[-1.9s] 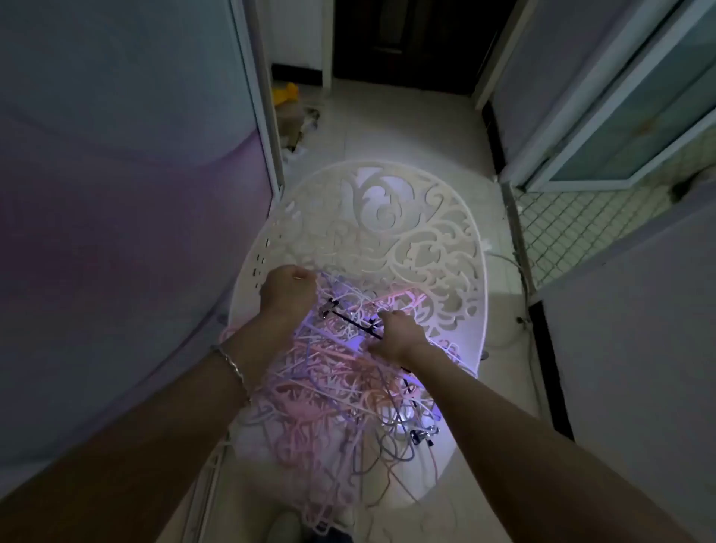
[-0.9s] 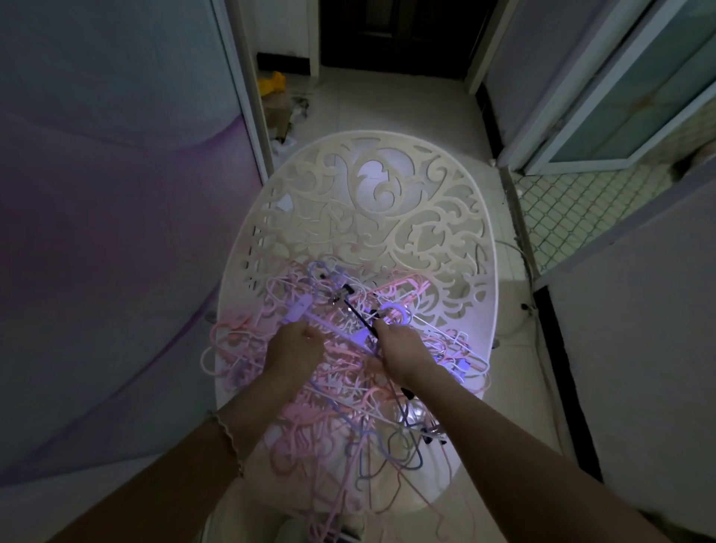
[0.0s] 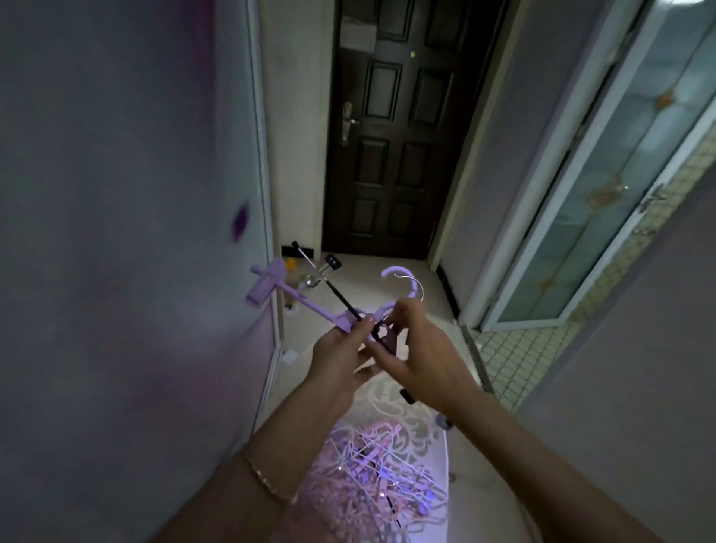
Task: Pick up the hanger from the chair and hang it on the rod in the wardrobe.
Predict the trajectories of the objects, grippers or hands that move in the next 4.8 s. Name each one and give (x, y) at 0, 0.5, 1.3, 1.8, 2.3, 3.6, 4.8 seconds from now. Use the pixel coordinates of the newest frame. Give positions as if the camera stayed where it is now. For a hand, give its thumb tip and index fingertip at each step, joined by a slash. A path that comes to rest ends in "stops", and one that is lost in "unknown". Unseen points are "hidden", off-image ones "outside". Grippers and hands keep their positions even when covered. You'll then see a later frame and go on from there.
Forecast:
black metal clip hanger: (370, 328) (321, 411) hidden hidden hidden hidden hidden
purple plastic clip hanger: (349, 325) (295, 468) hidden hidden hidden hidden hidden
left hand: (375, 322)/(380, 319) (335, 422)/(347, 427) unknown
right hand: (371, 342)/(389, 322) (424, 337)/(406, 363) unknown

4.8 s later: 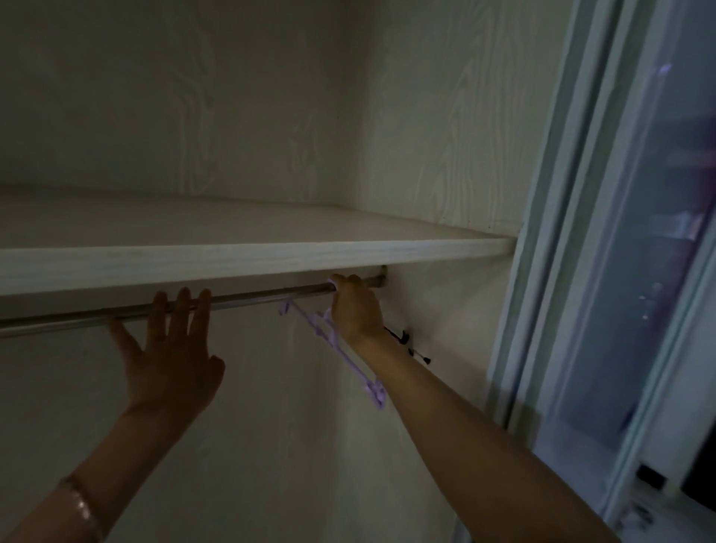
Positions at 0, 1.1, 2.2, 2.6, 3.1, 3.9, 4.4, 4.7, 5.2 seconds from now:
purple plastic clip hanger: (331, 338) (373, 321) stops
left hand: (216, 365)/(202, 294) (335, 390)/(323, 394) outside outside outside outside outside outside outside
right hand: (331, 307)/(328, 282) (357, 365)/(357, 328) outside outside outside outside outside outside outside

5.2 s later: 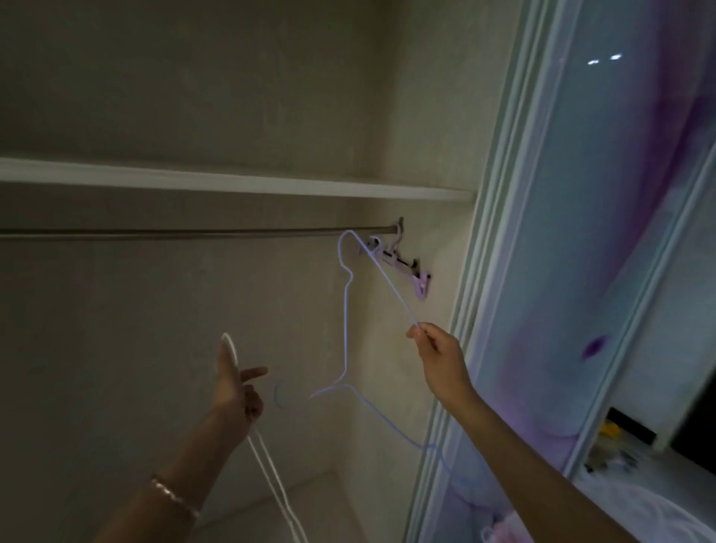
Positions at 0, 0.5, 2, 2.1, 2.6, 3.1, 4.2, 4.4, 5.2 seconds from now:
blue wire hanger: (383, 358) (358, 396) (387, 293) (388, 296) (381, 291) (378, 294) (392, 289) stops
white wire hanger: (248, 420) (309, 384) (300, 316) (303, 315) (321, 310) (323, 309) (357, 303) (372, 310) (374, 282)
left hand: (221, 343)/(268, 375) (313, 324)/(330, 331) (305, 301)/(301, 299) (308, 300)/(302, 298) (328, 296)/(323, 294) (330, 294)/(325, 293) (351, 282)/(350, 281) (359, 273)/(366, 278) (294, 254)/(285, 225)
right hand: (418, 331)/(407, 338) (382, 407)/(373, 409) (383, 264)/(382, 263) (385, 269)/(386, 269) (378, 250)/(379, 227) (380, 243)/(391, 221) (353, 289)/(356, 299) (360, 289)/(355, 293) (376, 269)/(366, 272)

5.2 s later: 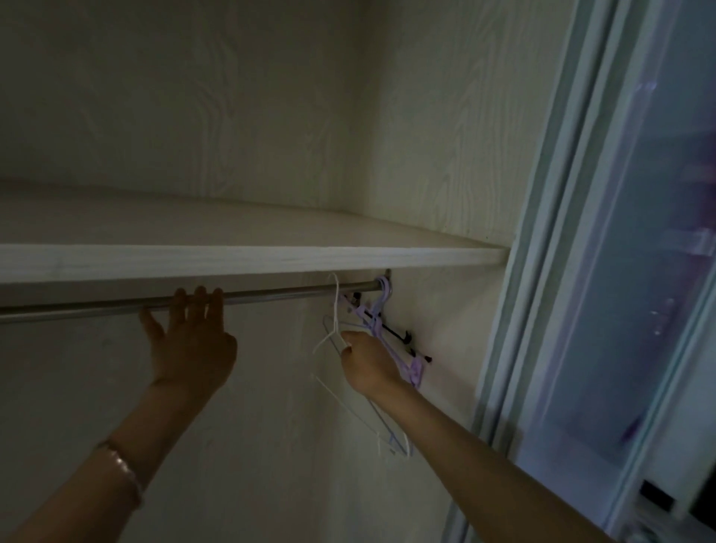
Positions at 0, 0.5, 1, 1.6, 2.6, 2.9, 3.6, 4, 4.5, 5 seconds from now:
white wire hanger: (349, 369) (334, 371) (360, 372) (377, 378) stops
left hand: (225, 331)/(213, 285) (229, 332)/(212, 286) (226, 334)/(211, 283) (226, 335)/(212, 283) outside outside outside outside outside outside
right hand: (352, 348)/(338, 350) (327, 313)/(329, 271) (352, 308)/(361, 283) (363, 304)/(384, 282) outside outside outside outside outside outside

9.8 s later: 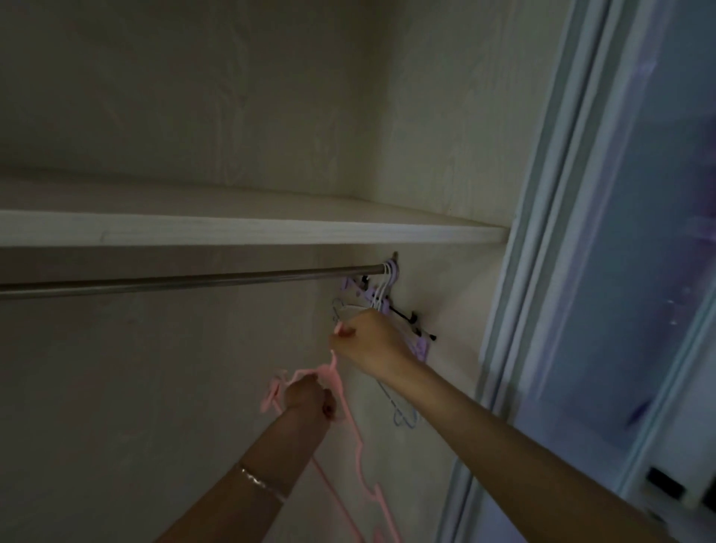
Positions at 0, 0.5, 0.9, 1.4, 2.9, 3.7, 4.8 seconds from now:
pink plastic clip hanger: (332, 431) (309, 387) (314, 356) (336, 352) (366, 343) (408, 390) hidden
left hand: (310, 387)/(318, 386) (269, 358)/(281, 372) (227, 353)/(240, 358) (278, 340)/(285, 342) (327, 323)/(335, 313) outside outside
right hand: (330, 335)/(353, 356) (345, 287)/(338, 302) (348, 266)/(346, 279) (360, 273)/(353, 281) (358, 290)/(364, 251) outside outside

